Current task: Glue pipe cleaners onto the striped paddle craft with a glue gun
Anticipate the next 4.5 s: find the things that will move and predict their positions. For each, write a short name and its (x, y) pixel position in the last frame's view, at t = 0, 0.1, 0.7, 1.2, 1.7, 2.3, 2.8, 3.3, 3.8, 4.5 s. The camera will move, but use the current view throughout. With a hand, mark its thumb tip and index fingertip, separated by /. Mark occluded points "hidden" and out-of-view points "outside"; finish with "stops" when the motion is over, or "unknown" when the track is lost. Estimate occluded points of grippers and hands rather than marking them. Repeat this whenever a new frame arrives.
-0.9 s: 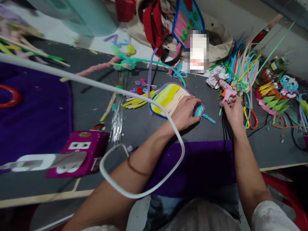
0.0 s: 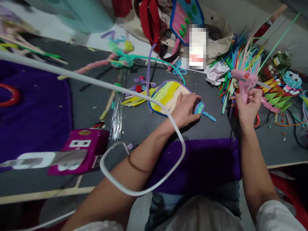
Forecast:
pink hot glue gun: (245, 81) (247, 86) (221, 108) (216, 106) (213, 104) (212, 103) (211, 102) (212, 103) (213, 105) (215, 106)
left hand: (198, 115)/(203, 101) (198, 115)/(202, 101) (198, 114)/(201, 95) (199, 113)/(199, 92) stops
right hand: (237, 93)/(241, 91) (237, 98)/(242, 95) (218, 118)/(216, 113) (212, 116)/(212, 110) (211, 115)/(210, 109) (209, 114)/(208, 105) (209, 114)/(208, 106) (210, 115)/(209, 106) (212, 116)/(211, 108) (213, 117)/(212, 109)

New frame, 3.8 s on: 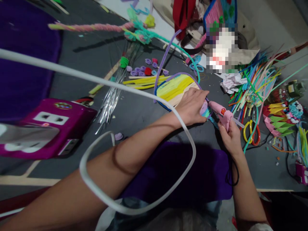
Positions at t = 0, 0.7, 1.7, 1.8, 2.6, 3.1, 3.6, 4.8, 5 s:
pink hot glue gun: (222, 114) (224, 115) (232, 118) (239, 114) (241, 98) stops
left hand: (205, 118)/(210, 94) (205, 118)/(210, 96) (204, 118)/(209, 97) (204, 118)/(209, 97) (203, 119)/(208, 99) (203, 120)/(208, 102) (203, 121)/(206, 104) (201, 120)/(207, 102) (201, 120)/(206, 102)
right hand: (218, 125)/(218, 116) (219, 126)/(219, 118) (225, 126)/(225, 122) (232, 124)/(231, 121) (235, 100)/(235, 105) (227, 106)/(224, 104) (212, 110)/(208, 110) (211, 111)/(206, 108) (211, 111)/(205, 108)

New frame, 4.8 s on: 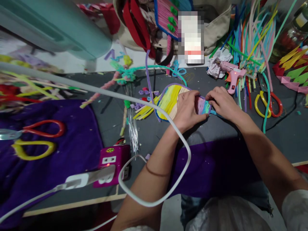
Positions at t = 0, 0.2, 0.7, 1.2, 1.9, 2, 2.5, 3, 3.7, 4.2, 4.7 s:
left hand: (205, 114)/(202, 95) (205, 114)/(201, 95) (206, 115)/(202, 97) (206, 115)/(203, 97) (206, 115)/(203, 97) (206, 115)/(203, 97) (207, 115)/(203, 98) (207, 116)/(197, 85) stops
right hand: (211, 101)/(205, 101) (211, 101)/(204, 100) (211, 101)/(204, 101) (210, 103)/(198, 92) (211, 104)/(196, 89) (211, 103)/(196, 88) (212, 103)/(198, 86) (211, 103)/(199, 86) (213, 104)/(201, 86) stops

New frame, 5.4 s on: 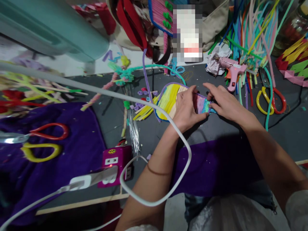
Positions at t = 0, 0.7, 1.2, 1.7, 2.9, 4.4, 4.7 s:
left hand: (207, 115)/(198, 86) (206, 115)/(200, 89) (207, 115)/(200, 89) (207, 115)/(200, 89) (206, 114)/(202, 93) stops
right hand: (212, 104)/(199, 86) (209, 105)/(202, 99) stops

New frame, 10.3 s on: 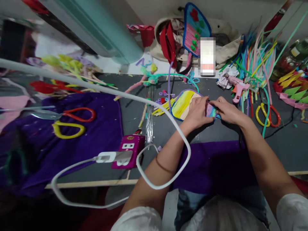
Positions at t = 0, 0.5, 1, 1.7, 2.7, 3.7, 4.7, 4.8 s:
right hand: (218, 112)/(209, 105) (218, 111)/(210, 105) (218, 112)/(211, 106) (218, 112)/(213, 108) (218, 111)/(215, 107) (217, 112)/(211, 105) stops

